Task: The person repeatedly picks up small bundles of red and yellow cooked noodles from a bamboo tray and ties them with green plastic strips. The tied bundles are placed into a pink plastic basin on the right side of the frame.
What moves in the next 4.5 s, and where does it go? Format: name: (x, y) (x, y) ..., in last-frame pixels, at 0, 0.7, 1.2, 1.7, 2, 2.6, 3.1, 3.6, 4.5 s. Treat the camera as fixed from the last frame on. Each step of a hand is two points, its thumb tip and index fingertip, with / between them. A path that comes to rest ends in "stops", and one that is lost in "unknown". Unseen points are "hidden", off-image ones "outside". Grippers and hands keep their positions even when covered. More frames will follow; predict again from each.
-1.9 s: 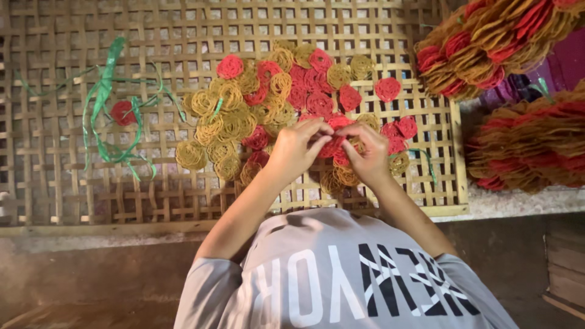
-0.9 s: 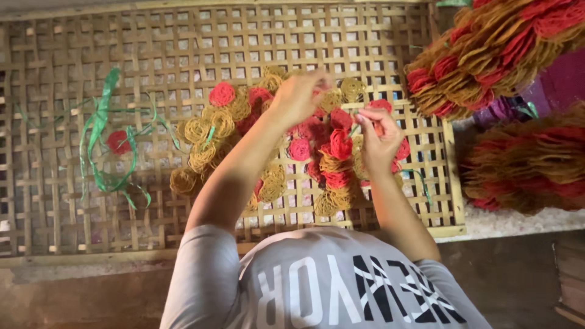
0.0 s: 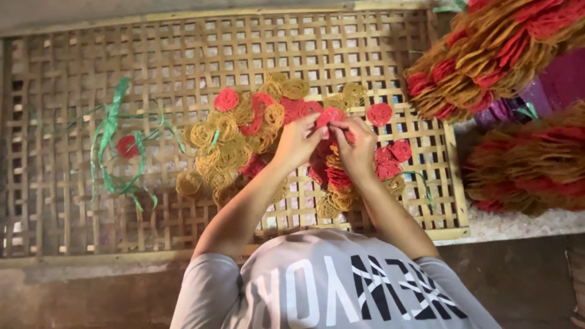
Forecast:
red and yellow noodle bundle on green strip: (338, 175) (340, 170) (342, 171) (338, 172) (341, 176) (344, 166) (352, 171) (356, 171) (375, 182)
red noodle disc: (330, 119) (343, 137) hidden hidden hidden hidden hidden hidden hidden
red noodle disc: hidden hidden hidden (319, 118) (326, 122) (347, 117) (345, 147) (346, 158) (361, 184)
left hand: (323, 129)/(328, 113) (342, 109)/(343, 100) (334, 125)/(346, 111) (313, 122)/(316, 114) (315, 130)/(319, 119) (337, 116)/(344, 111) (339, 123)/(343, 121) (359, 133)/(366, 130) (322, 175)/(313, 169)
right hand: (334, 126)/(334, 122) (365, 123)/(372, 103) (361, 118)/(361, 117) (340, 127)/(339, 125) (333, 123)/(333, 124) (351, 119)/(352, 117) (397, 190)/(399, 179) (401, 183)/(401, 187) (389, 168)/(397, 152)

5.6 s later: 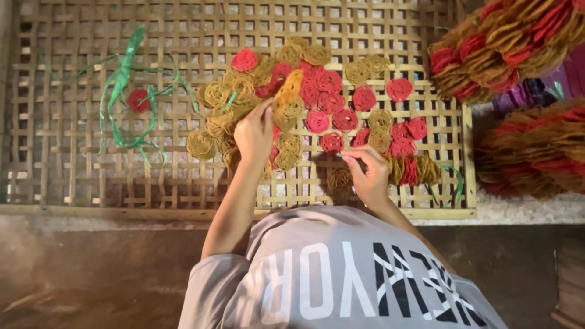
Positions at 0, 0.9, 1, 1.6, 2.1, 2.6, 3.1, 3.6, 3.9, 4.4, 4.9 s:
red and yellow noodle bundle on green strip: (407, 170) (397, 166) (396, 167) (394, 168) (405, 166) (417, 169) (402, 163) (405, 164) (406, 164) (405, 165) (402, 171)
yellow noodle disc: (283, 100) (301, 137) (307, 141) (317, 152) hidden hidden hidden hidden hidden hidden hidden
yellow noodle disc: (293, 82) (329, 130) (330, 125) (332, 123) (332, 123) (339, 126) (337, 133) (345, 137) (344, 147) (355, 160) hidden
left hand: (269, 113)/(268, 105) (295, 134)/(300, 125) (301, 140)/(306, 130) (314, 149)/(320, 139) (352, 156)/(348, 148) (322, 135)/(344, 114) (330, 137)/(334, 136) (331, 144)/(339, 135) (341, 145)/(346, 140) (358, 158)/(352, 145) (289, 109)/(294, 99)
right hand: (347, 156)/(345, 153) (329, 149)/(327, 145) (327, 149)/(325, 143) (327, 152)/(325, 145) (362, 162)/(362, 139) (373, 148)/(373, 145) (353, 141)/(353, 137) (359, 149)/(354, 138) (352, 151)/(356, 145) (359, 158)/(362, 153) (360, 155)/(356, 151)

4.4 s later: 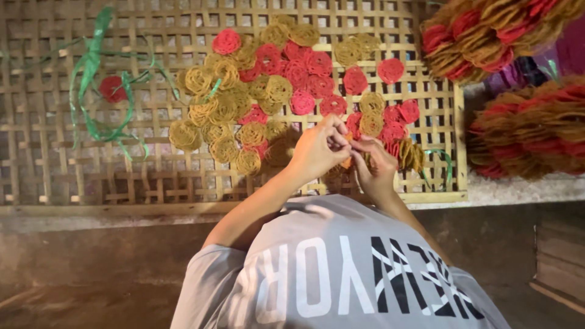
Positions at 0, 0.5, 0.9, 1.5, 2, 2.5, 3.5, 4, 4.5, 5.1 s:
red and yellow noodle bundle on green strip: (399, 154) (395, 160) (393, 158) (391, 156) (390, 157) (391, 158) (391, 159) (373, 157) (373, 158) (391, 159)
yellow noodle disc: (278, 90) (285, 95) (270, 108) stops
yellow noodle disc: (279, 154) (279, 154) (291, 150) (309, 146) (321, 149) (324, 152) (340, 160) (350, 152) (347, 155) hidden
yellow noodle disc: (332, 168) (332, 168) (332, 168) (332, 168) (332, 168) (332, 168) (332, 168) (312, 182) (299, 185) (315, 149)
left hand: (350, 148)/(344, 136) (278, 100)/(283, 89) (314, 140)/(312, 128) (304, 150)/(308, 139) (313, 154)/(318, 140) (312, 154)/(325, 145) (333, 152)/(323, 142) (315, 178)/(323, 164) (304, 196)/(310, 171) (305, 151)/(314, 135)
right hand: (352, 148)/(355, 143) (353, 145)/(349, 141) (333, 143)/(333, 137) (340, 152)/(339, 151) (334, 151)/(334, 147) (331, 153)/(337, 152) (337, 156)/(339, 151) (367, 141)/(363, 137) (362, 145)/(359, 140) (332, 159)/(331, 155)

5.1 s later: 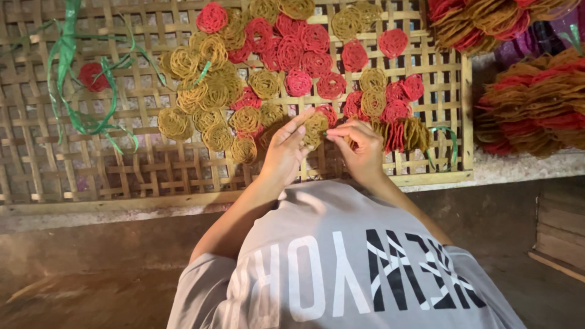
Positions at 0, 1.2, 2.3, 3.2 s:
yellow noodle disc: (314, 129) (325, 130) (323, 143) (335, 141)
left hand: (304, 129)/(312, 112) (314, 139)/(323, 122) (320, 138)/(324, 130) (327, 147)/(328, 141)
right hand: (332, 137)/(331, 133) (332, 131)/(341, 129) (334, 141)/(330, 126) (342, 141)/(346, 135)

